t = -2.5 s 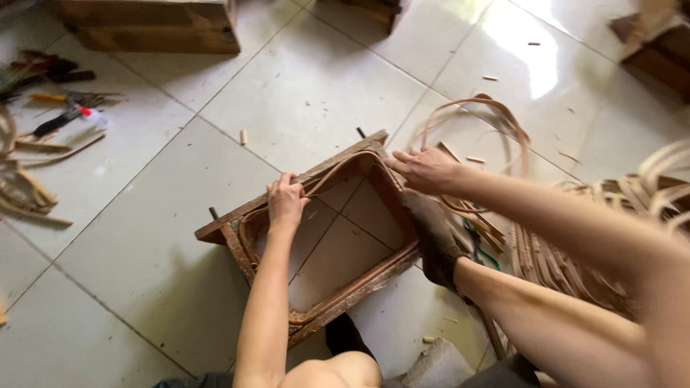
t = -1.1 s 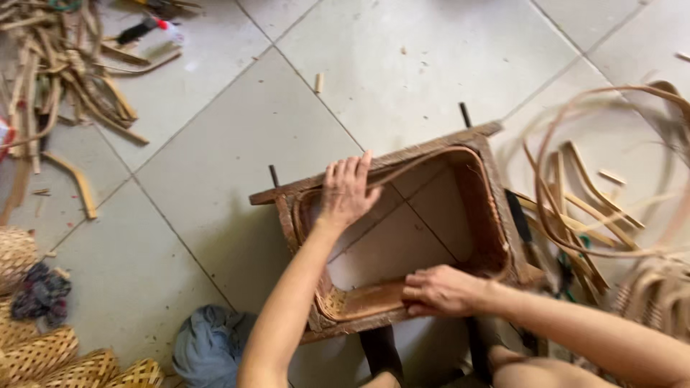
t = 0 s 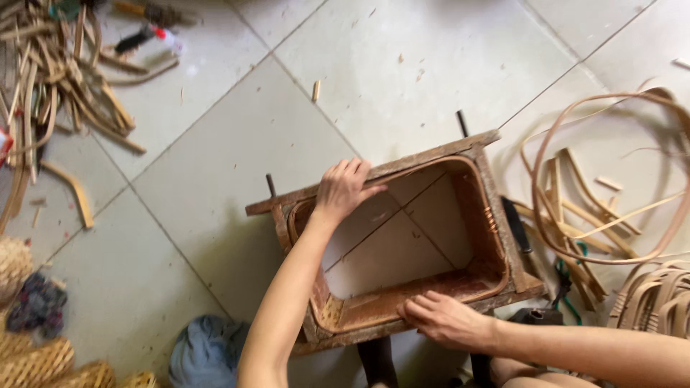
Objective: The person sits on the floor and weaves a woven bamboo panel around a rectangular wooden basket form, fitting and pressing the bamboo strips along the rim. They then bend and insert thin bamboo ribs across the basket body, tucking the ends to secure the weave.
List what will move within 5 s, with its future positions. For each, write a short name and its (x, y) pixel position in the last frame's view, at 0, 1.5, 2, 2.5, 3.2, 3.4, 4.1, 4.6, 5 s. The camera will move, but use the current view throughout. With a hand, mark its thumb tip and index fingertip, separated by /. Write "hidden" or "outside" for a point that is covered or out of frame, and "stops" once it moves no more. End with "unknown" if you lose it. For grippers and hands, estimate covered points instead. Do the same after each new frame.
rectangular wooden basket form: (397, 242) (399, 222) (394, 244) stops
brown bamboo rim hoop: (612, 178) (612, 178) (639, 188) outside (423, 221) (414, 228) (394, 216) (395, 228) (394, 237)
left hand: (386, 189)/(367, 167) (298, 258)/(296, 244) (274, 247)/(270, 236) (478, 285)/(475, 259) (316, 254)/(320, 242) (340, 296)/(341, 283) (352, 315)/(334, 298) (349, 318)/(335, 300) (350, 313)/(336, 294)
right hand: (420, 336)/(400, 310) (502, 201)/(496, 192) (531, 226)/(549, 212) (480, 263)/(500, 248) (448, 298)/(419, 280) (448, 304)/(415, 287) (420, 290)/(402, 274) (492, 242)/(507, 204) (493, 244)/(503, 212)

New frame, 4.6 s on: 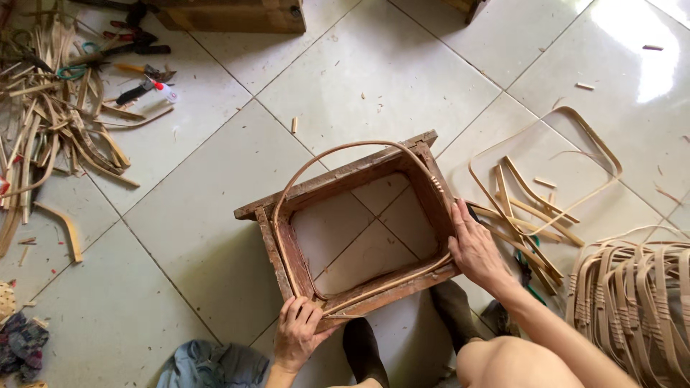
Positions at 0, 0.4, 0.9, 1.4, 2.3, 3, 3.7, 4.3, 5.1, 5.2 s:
brown bamboo rim hoop: (364, 226) (363, 231) (382, 214) (352, 241) (357, 235) (361, 238) (360, 242) (356, 243) (363, 238) (364, 238)
right hand: (452, 239)/(458, 204) (453, 240)/(455, 210) (447, 279)/(442, 271) (436, 274)/(459, 267) (340, 167)/(325, 158) (359, 196)/(340, 193) (386, 174)/(370, 157) (418, 167)/(393, 143) (471, 277)/(455, 260) (469, 277)/(454, 259)

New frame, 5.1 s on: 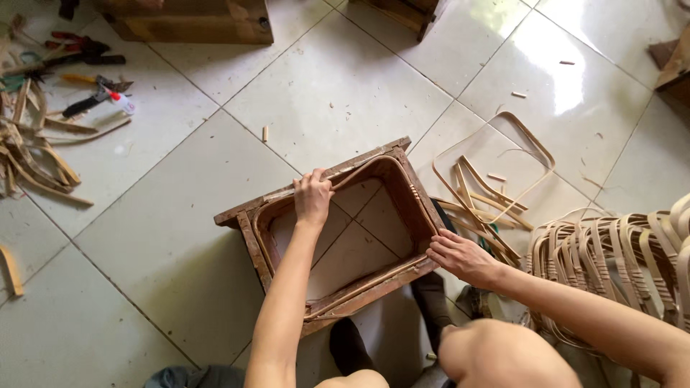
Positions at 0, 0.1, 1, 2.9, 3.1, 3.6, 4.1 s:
brown bamboo rim hoop: (343, 237) (343, 237) (348, 230) (350, 220) stops
left hand: (333, 192)/(329, 187) (332, 193)/(328, 183) (345, 194)/(323, 174) outside outside unknown
right hand: (445, 264)/(429, 249) (443, 263)/(428, 248) (364, 298)/(354, 288) unknown

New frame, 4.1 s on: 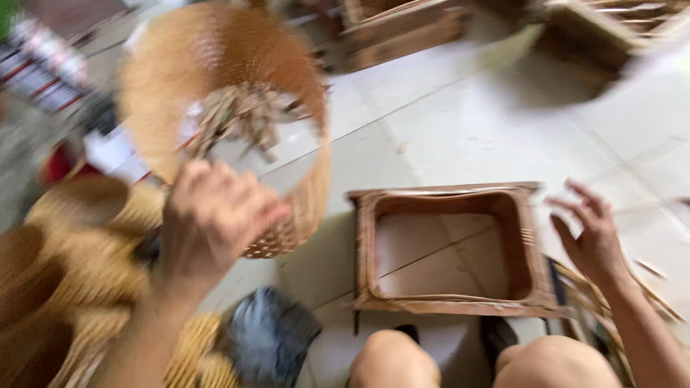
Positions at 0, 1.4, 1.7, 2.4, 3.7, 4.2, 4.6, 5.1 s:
woven bamboo panel loop: (224, 129) (455, 222) (453, 223) (423, 258) (441, 266) (447, 259) (444, 262) (442, 263)
left hand: (282, 213)/(261, 205) (414, 206)/(418, 191) (415, 205)/(419, 193) (295, 255)/(306, 236) (405, 261)/(379, 242) (423, 253)/(428, 246) (426, 261)/(430, 253) (441, 267)/(440, 246)
right hand: (555, 219)/(554, 203) (441, 225)/(440, 204) (445, 217)/(445, 210) (434, 248)/(422, 237) (435, 260)/(436, 259) (450, 257)/(442, 239) (529, 274)/(531, 247) (512, 273)/(513, 250)

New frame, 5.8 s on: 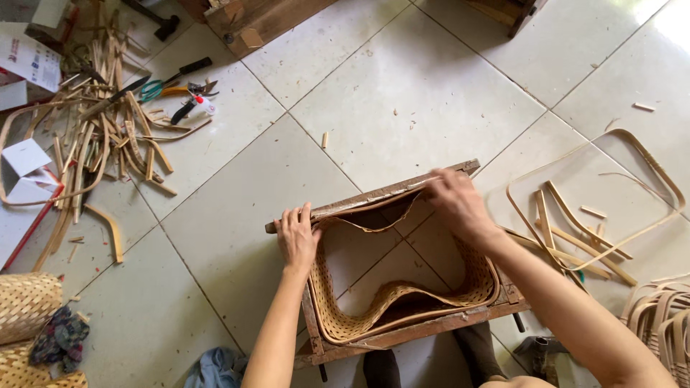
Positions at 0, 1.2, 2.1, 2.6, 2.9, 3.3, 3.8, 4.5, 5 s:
left hand: (321, 232)/(306, 200) (391, 241)/(386, 243) (377, 207)/(384, 202) (312, 222)/(294, 208) (310, 228)/(306, 217) (306, 229)/(310, 219) (318, 245)/(320, 231) (402, 362)/(392, 295) (422, 346)/(426, 307)
right hand: (439, 200)/(427, 177) (465, 199)/(449, 169) (469, 214)/(467, 178) (462, 217)/(467, 175) (443, 214)/(442, 179) (393, 211)/(375, 202) (396, 232)/(379, 220) (430, 296)/(411, 261) (506, 309)/(489, 290)

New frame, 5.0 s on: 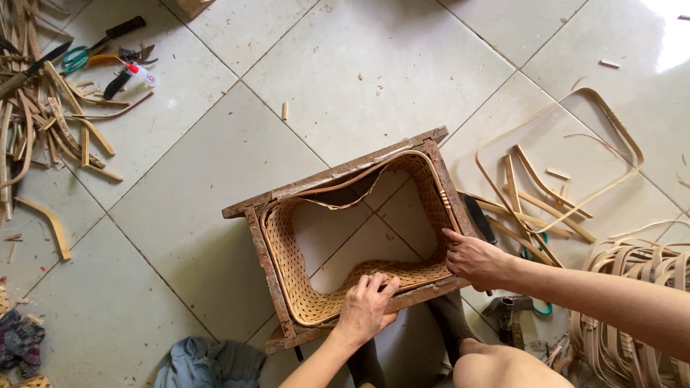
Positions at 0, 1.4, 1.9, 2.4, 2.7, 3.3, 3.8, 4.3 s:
thin pale rectangular bamboo hoop: (558, 160) (558, 160) (558, 160) (558, 160) (560, 163) (473, 122) (374, 220) (372, 232)
left hand: (394, 317)/(396, 279) (357, 189)/(342, 160) (396, 298)/(382, 260) (381, 317)/(383, 290) (384, 318)/(384, 288) (405, 257)/(406, 219) (403, 266)/(409, 259) (395, 274)/(401, 266)
right hand: (473, 273)/(458, 257) (345, 201)/(337, 196) (373, 286)/(366, 290) (376, 290)/(376, 290) (466, 185)/(467, 171) (589, 194)/(565, 193) (411, 168)/(401, 162) (378, 161)/(382, 157)

